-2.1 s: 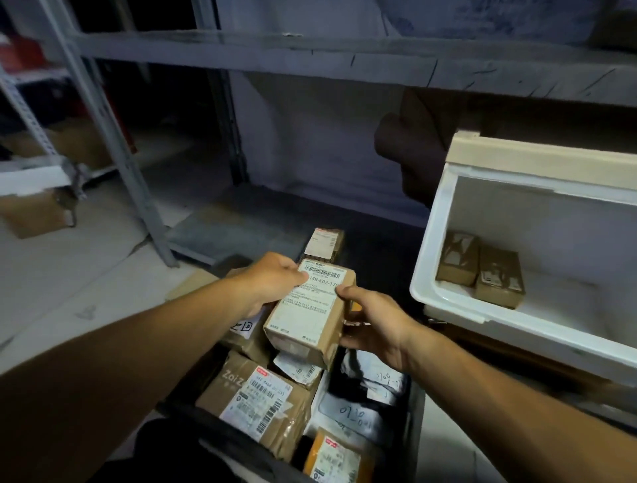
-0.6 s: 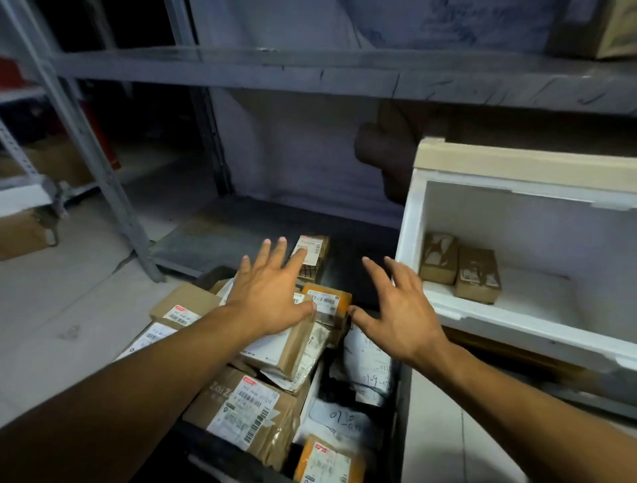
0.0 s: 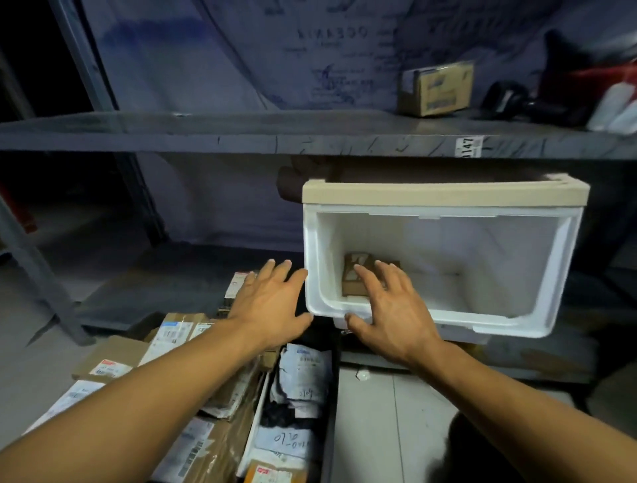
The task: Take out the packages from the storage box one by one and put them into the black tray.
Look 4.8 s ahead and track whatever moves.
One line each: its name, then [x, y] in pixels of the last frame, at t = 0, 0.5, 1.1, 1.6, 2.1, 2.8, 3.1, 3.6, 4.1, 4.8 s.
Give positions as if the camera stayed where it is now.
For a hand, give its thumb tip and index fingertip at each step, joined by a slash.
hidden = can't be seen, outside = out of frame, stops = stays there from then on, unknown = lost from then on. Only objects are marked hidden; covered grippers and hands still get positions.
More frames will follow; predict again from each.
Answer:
small taped cardboard box with label scraps: [386, 271] [386, 271] [387, 274] [397, 281] [420, 274] [359, 300] [346, 296] [340, 266] [338, 266] [332, 264]
left hand: [313, 310]/[305, 262] [369, 299]/[364, 277] [370, 288]/[370, 260] [364, 289]/[364, 275] [378, 280]/[370, 270] [346, 277]/[346, 289] [327, 287]/[331, 290] [329, 269]/[339, 276] [332, 258]/[337, 264] [314, 260]/[314, 262]
right hand: [346, 312]/[358, 261] [385, 308]/[386, 274] [373, 288]/[380, 259] [381, 290]/[403, 263] [430, 291]/[418, 249] [386, 327]/[354, 267] [373, 302]/[360, 237] [366, 266]/[363, 259] [354, 271]/[352, 263] [359, 261]/[361, 262]

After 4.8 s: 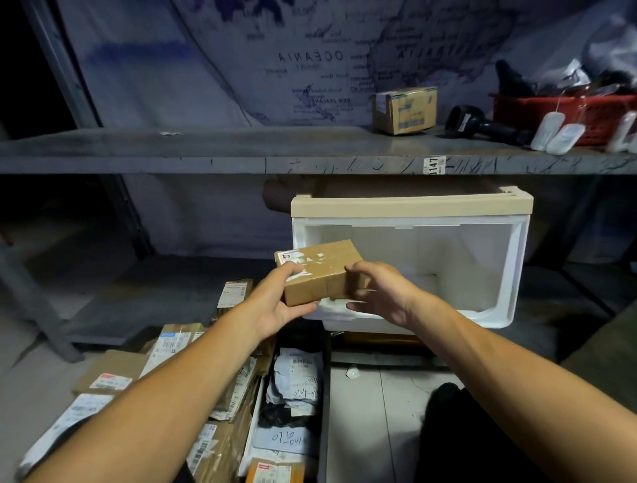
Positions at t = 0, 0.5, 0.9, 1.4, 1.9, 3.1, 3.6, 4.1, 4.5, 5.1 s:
small taped cardboard box with label scraps: [320, 272] [343, 295] [340, 299] [319, 275] [338, 273] [331, 266] [309, 290] [262, 305] [199, 310] [113, 397]
left hand: [305, 270]/[305, 271] [318, 270]/[315, 282] [317, 273]/[318, 275] [300, 267]/[299, 271] [315, 272]/[309, 267] [306, 259]/[310, 278] [294, 269]/[300, 271] [247, 293]/[253, 286] [190, 303]/[192, 293] [105, 393]/[101, 389]
right hand: [345, 269]/[346, 269] [357, 260]/[350, 268] [340, 261]/[334, 274] [349, 266]/[344, 269] [369, 256]/[362, 278] [357, 256]/[363, 257] [328, 286]/[336, 288] [278, 294]/[283, 295] [217, 296]/[227, 296] [132, 370]/[142, 366]

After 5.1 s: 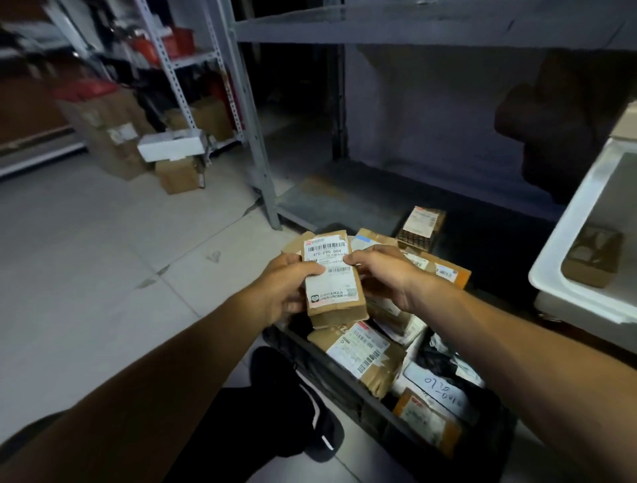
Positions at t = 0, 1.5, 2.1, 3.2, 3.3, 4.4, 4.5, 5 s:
small taped cardboard box with label scraps: [332, 279] [339, 326] [344, 331] stops
small cardboard box with torn white strips: [592, 255] [592, 255] [592, 255] [592, 255] [597, 251] outside outside outside
left hand: [322, 270]/[318, 265] [308, 301]/[292, 298] [408, 284]/[401, 217] [609, 278]/[615, 252] [603, 277]/[602, 252] outside outside outside
right hand: [344, 261]/[349, 259] [336, 317]/[335, 294] [447, 296]/[450, 238] outside [633, 263]/outside outside outside outside

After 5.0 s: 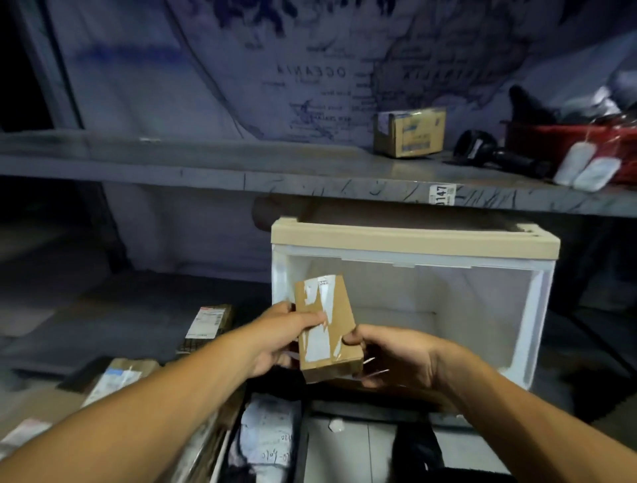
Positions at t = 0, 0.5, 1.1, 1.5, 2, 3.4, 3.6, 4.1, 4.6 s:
small cardboard box with torn white strips: [327, 328] [278, 339] [215, 322] [215, 316] [229, 317] [160, 322] [132, 316] [76, 347] [66, 384]
left hand: [324, 316]/[320, 314] [268, 337]/[260, 327] [202, 315]/[197, 308] [224, 314]/[199, 300] [201, 299]/[223, 307] [119, 315]/[131, 302] [87, 303]/[96, 295] [28, 335]/[40, 327] [30, 375]/[44, 369]
right hand: [342, 342]/[345, 357] [291, 373]/[289, 377] [221, 341]/[221, 341] [192, 346]/[212, 334] [229, 308]/[230, 318] [173, 316]/[174, 315] [142, 311]/[145, 311] [74, 344]/[78, 342] [33, 383]/[32, 377]

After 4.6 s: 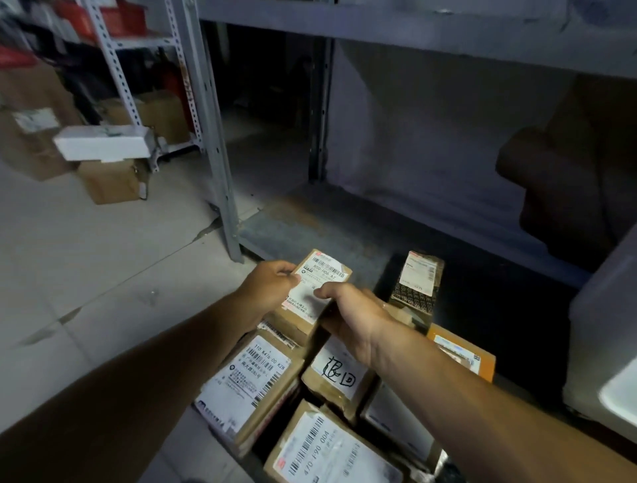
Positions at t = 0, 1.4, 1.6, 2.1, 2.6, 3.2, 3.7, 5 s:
box with black letter pattern: [418, 282] [418, 282] [418, 282] [418, 282] [432, 277] [420, 281] [419, 275] [601, 287]
left hand: [295, 277]/[303, 274] [446, 338]/[434, 270] [477, 341]/[454, 273] [458, 291]/[436, 257] [441, 288]/[432, 274] [422, 293]/[408, 287] [417, 289]/[409, 282] outside/[551, 291]
right hand: [314, 295]/[309, 287] [504, 397]/[506, 344] [525, 393]/[531, 343] [484, 318]/[488, 289] [450, 289]/[455, 283] [425, 295]/[422, 294] [431, 290]/[427, 275] outside

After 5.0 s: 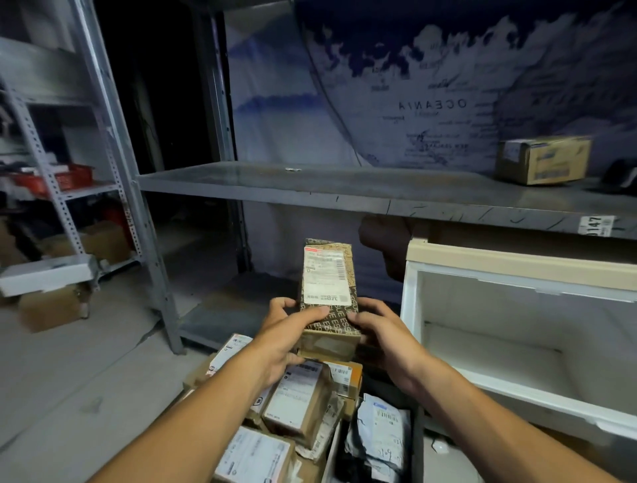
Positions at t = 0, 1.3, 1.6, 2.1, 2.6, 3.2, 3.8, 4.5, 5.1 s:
box with black letter pattern: [329, 297] [342, 277] [344, 276] [326, 272] [346, 268] [330, 269] [329, 289] [298, 323] [255, 347]
left hand: [329, 308]/[305, 302] [354, 289]/[327, 269] [347, 284]/[320, 267] [325, 289]/[316, 272] [324, 275]/[336, 277] [357, 286]/[325, 274] [319, 279]/[325, 273] [285, 295]/[290, 293] [236, 322]/[246, 322]
right hand: [347, 316]/[345, 302] [352, 300]/[360, 294] [341, 301]/[368, 296] [349, 291]/[357, 285] [372, 269]/[346, 279] [338, 303]/[362, 267] [353, 290]/[357, 271] [318, 316]/[322, 313] [263, 352]/[270, 333]

